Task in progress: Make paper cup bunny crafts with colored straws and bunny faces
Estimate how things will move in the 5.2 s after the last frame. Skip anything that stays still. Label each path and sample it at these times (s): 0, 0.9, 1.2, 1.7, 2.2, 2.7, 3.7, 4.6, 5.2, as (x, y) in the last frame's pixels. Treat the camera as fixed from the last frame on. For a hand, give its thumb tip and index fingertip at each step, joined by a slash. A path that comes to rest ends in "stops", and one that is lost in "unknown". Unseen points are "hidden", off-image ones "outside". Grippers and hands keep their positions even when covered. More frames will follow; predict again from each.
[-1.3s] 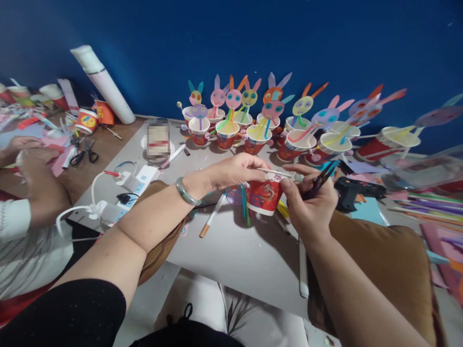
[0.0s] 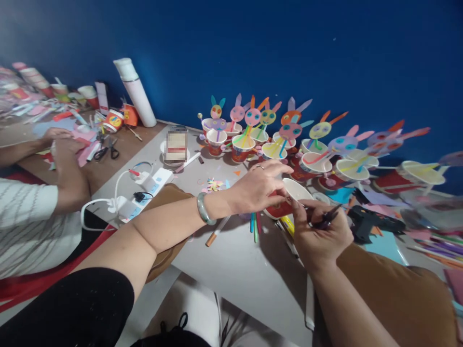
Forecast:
red paper cup: (285, 200) (288, 197) (283, 197) (277, 214) (275, 186) (278, 183) (280, 181) (283, 181) (282, 183)
black thread snips: (325, 219) (332, 217) (331, 220) (337, 219) (310, 213) (288, 207) (292, 206) stops
left hand: (291, 202)/(281, 199) (290, 203)/(279, 199) (270, 182)/(279, 184) (286, 200)/(280, 203) (282, 176)/(273, 181) (287, 177)/(278, 181) (281, 180)/(278, 182) (289, 178)/(279, 183) (286, 179)/(279, 183)

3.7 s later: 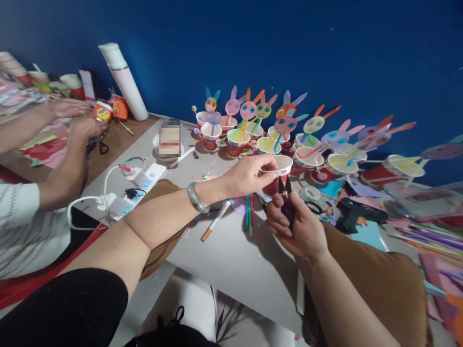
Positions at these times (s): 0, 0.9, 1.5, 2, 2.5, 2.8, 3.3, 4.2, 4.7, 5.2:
red paper cup: (274, 175) (278, 176) (277, 178) (272, 180) (259, 190) (256, 192) (255, 195) (250, 200) stops
black thread snips: (286, 200) (285, 198) (285, 197) (287, 197) (283, 194) (282, 195) (283, 195) (275, 198) stops
left hand: (276, 174)/(272, 177) (284, 173)/(274, 177) (281, 173)/(274, 178) (279, 172)/(271, 176) (269, 170)/(265, 176) (269, 173)/(264, 178) (272, 176)/(267, 182) (271, 182)/(265, 190) stops
right hand: (288, 187)/(280, 205) (286, 189)/(277, 202) (285, 188)/(278, 202) (288, 186)/(280, 204) (276, 196)/(280, 202) (274, 196)/(279, 202) (274, 197)/(278, 201) (271, 201)/(275, 209) stops

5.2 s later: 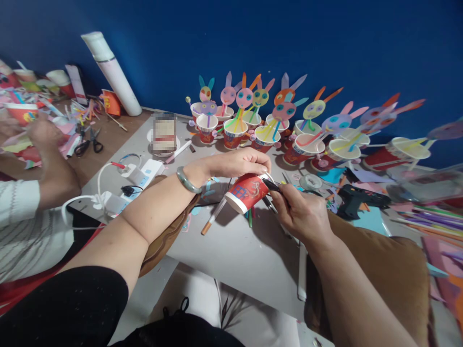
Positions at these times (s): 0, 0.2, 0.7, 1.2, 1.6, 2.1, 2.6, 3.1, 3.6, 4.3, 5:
red paper cup: (247, 192) (245, 192) (255, 191) (254, 196) (262, 181) (267, 169) (278, 169) (289, 163) (291, 167) (295, 169) (293, 171)
black thread snips: (273, 187) (272, 187) (294, 190) (294, 189) (305, 182) (274, 185) (276, 192) (283, 188) stops
left hand: (271, 173)/(263, 180) (270, 174)/(263, 181) (273, 171)/(265, 177) (271, 182)/(260, 185) (269, 164)/(265, 170) (270, 151)/(268, 156) (272, 157)/(268, 160) (274, 163)/(267, 164) stops
right hand: (271, 192)/(276, 200) (271, 193)/(276, 201) (275, 188)/(283, 184) (276, 187)/(281, 193) (285, 180)/(289, 186) (277, 185)/(265, 199) (280, 179)/(259, 190) (286, 175)/(271, 191) stops

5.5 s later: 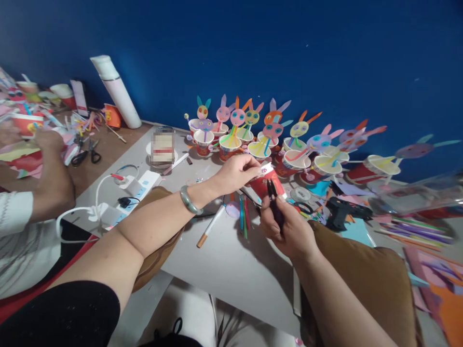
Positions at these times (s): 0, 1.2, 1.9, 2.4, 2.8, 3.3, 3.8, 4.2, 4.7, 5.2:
red paper cup: (268, 183) (259, 187) (255, 190) (251, 194) (251, 197) (259, 196) (280, 180) (283, 183) (280, 188) (275, 193)
black thread snips: (275, 203) (275, 201) (271, 203) (269, 205) (294, 192) (289, 199) (303, 201) (301, 204) (282, 207) (273, 210)
left hand: (262, 170)/(258, 173) (264, 172)/(263, 178) (261, 174)/(263, 182) (259, 175)/(262, 182) (258, 178)/(259, 185) (255, 180)/(266, 184) (262, 180)/(270, 179) (266, 194)/(276, 179) (264, 203)/(272, 182) (267, 204)/(268, 183)
right hand: (275, 191)/(262, 205) (272, 191)/(264, 205) (269, 192)/(263, 207) (266, 194)/(262, 208) (278, 193)/(279, 192) (273, 195)/(276, 199) (286, 195)/(283, 195) (281, 197)/(279, 195) (266, 204)/(262, 191) (261, 209)/(253, 188)

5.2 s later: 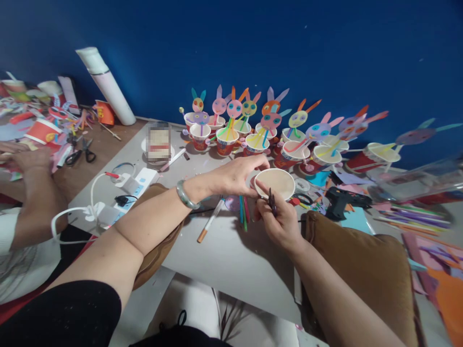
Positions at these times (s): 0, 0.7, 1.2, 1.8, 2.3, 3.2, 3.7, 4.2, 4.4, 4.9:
red paper cup: (274, 185) (275, 186) (271, 188) (264, 186) (261, 184) (262, 185) (258, 180) (260, 179) (260, 180) (258, 185)
black thread snips: (272, 202) (271, 201) (273, 204) (305, 189) (292, 197) (293, 197) (304, 188) (288, 190) (286, 190) (280, 191)
left hand: (266, 196)/(267, 175) (261, 196)/(267, 177) (259, 202)/(279, 176) (251, 186)/(251, 181) (255, 195)/(258, 183) (253, 195)/(256, 189) (255, 186)/(253, 185) (254, 186)/(254, 184) (254, 186)/(253, 184) (253, 189)/(253, 187)
right hand: (260, 202)/(252, 181) (259, 202)/(250, 182) (256, 201)/(242, 186) (282, 186)/(277, 178) (275, 194)/(274, 194) (272, 194)/(272, 192) (278, 185)/(283, 176) (258, 189)/(271, 178) (256, 190)/(268, 178) (253, 191)/(265, 190)

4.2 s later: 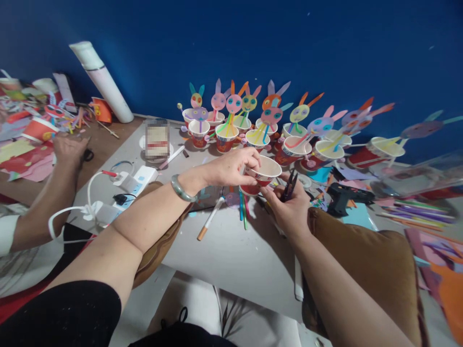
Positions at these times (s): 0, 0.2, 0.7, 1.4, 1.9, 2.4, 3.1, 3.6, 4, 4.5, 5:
red paper cup: (260, 175) (261, 176) (259, 182) (257, 172) (261, 171) (260, 171) (260, 169) (261, 170) (260, 170) (260, 169) (268, 165)
black thread snips: (289, 186) (287, 187) (281, 188) (282, 188) (282, 188) (285, 189) (283, 193) (285, 191) (286, 189) (279, 184) (303, 186)
left hand: (255, 183)/(254, 181) (255, 182)/(254, 180) (253, 185)/(254, 184) (250, 177)/(252, 175) (246, 178)/(251, 177) (252, 174)/(255, 175) (253, 172)/(256, 173) (253, 172)/(255, 175) (254, 172)/(255, 174) (254, 168)/(256, 169) (259, 162)/(260, 162)
right hand: (258, 186)/(272, 175) (257, 186)/(269, 174) (253, 188)/(266, 186) (260, 184)/(268, 179) (260, 185)/(270, 185) (266, 185)/(276, 195) (262, 190)/(275, 198) unknown

